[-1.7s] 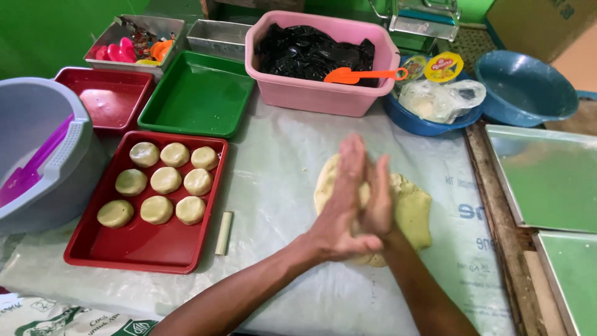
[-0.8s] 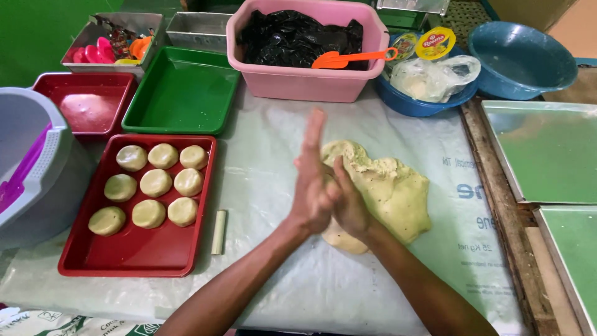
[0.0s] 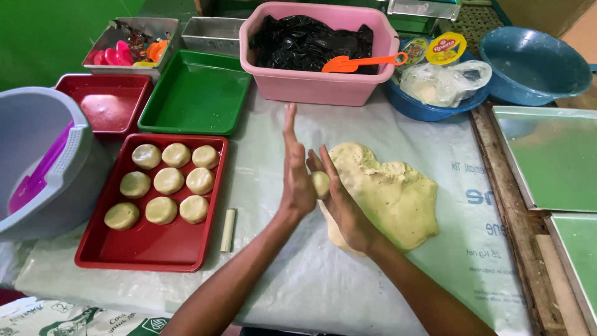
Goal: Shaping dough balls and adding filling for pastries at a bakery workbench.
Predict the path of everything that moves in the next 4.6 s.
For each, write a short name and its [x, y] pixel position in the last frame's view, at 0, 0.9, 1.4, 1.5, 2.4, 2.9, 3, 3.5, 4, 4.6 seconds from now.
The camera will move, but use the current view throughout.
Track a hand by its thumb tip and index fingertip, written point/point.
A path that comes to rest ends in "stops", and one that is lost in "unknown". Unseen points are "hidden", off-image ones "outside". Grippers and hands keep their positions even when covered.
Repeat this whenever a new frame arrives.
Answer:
small dough ball: [320, 184] [339, 163] [340, 171] [344, 178] [359, 177] stops
left hand: [298, 146]/[293, 106] [347, 146]/[353, 170] [356, 177]/[337, 132] [361, 187]/[341, 132] [357, 169]/[338, 137] [366, 194]/[339, 139] [367, 189]/[341, 135] [367, 189]/[348, 131] [364, 183]/[348, 135] [371, 191]/[346, 134]
right hand: [334, 179]/[322, 145] [325, 185]/[337, 143] [333, 190]/[337, 141] [333, 199]/[329, 149] [332, 185]/[333, 166] [339, 185]/[340, 163] [337, 183]/[347, 164] [335, 185]/[344, 174] [334, 186]/[340, 171] [338, 184]/[346, 160]

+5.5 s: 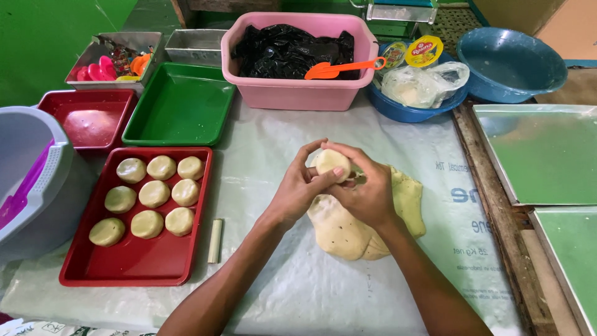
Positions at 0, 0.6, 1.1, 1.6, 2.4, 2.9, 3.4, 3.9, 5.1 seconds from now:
small dough ball: [332, 164] [325, 161] [326, 162] [326, 153] [328, 153] [330, 147] [332, 152] [334, 155] [331, 158]
left hand: [341, 172]/[325, 141] [336, 172]/[332, 144] [315, 157]/[329, 145] [301, 146]/[330, 139] [311, 150]/[329, 142] [308, 148]/[324, 141] [319, 151]/[328, 141] [316, 150]/[325, 144] [313, 148]/[322, 152]
right hand: [320, 170]/[324, 142] [328, 161]/[335, 154] [342, 152]/[340, 140] [322, 160]/[325, 154] [323, 160]/[325, 159] [334, 154]/[338, 141] [335, 158]/[335, 141] [332, 157]/[342, 135] [343, 152]/[343, 139]

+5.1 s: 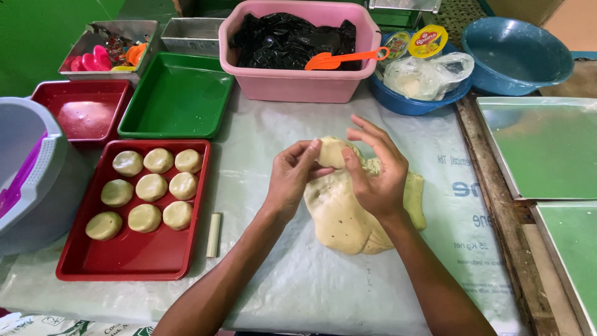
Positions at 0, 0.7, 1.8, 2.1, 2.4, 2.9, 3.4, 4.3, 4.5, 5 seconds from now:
small dough ball: [334, 153] [326, 160] [322, 157] [325, 154] [327, 155] [325, 158] [329, 159] [336, 168] [338, 171] [337, 179]
left hand: [316, 142]/[325, 147] [323, 144]/[329, 152] [307, 139]/[321, 153] [305, 138]/[325, 140] [324, 146]/[331, 145] [338, 158]/[329, 155] [315, 144]/[324, 150] [341, 168]/[341, 154] [344, 181]/[348, 154] [341, 171]/[327, 127]
right hand: [347, 147]/[347, 134] [334, 162]/[329, 148] [332, 158]/[329, 152] [328, 154]/[333, 140] [332, 150]/[334, 144] [347, 148]/[331, 138] [337, 155]/[320, 152] [347, 147]/[322, 147] [355, 143]/[329, 150] [342, 146]/[318, 166]

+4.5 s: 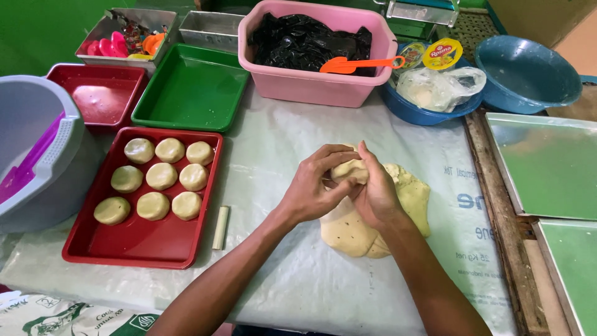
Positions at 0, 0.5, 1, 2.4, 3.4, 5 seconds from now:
small dough ball: [349, 172] [348, 179] [350, 190] hidden [338, 205] [315, 187]
left hand: [356, 181]/[361, 156] [354, 171]/[342, 129] [328, 152]/[348, 138] [315, 136]/[318, 178] [314, 173]/[347, 140] [297, 165]/[286, 106]
right hand: [366, 146]/[340, 151] [355, 148]/[329, 165] [340, 175]/[331, 192] [314, 195]/[321, 157] [345, 195]/[346, 133] [324, 195]/[321, 153]

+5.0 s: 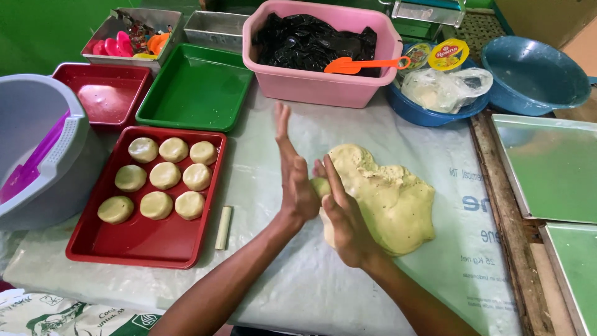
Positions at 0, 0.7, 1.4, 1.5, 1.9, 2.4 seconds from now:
small dough ball: [319, 189] [325, 188] [327, 180] [326, 179] [370, 193] [326, 180]
left hand: [302, 167]/[290, 107] [312, 160]/[306, 101] [308, 155]/[308, 108] [302, 140]/[303, 106] [377, 238]/[369, 136] [298, 134]/[311, 132]
right hand: [328, 198]/[325, 154] [344, 195]/[325, 158] [335, 186]/[326, 152] [342, 191]/[328, 147] [390, 155]/[367, 123] [323, 201]/[323, 156]

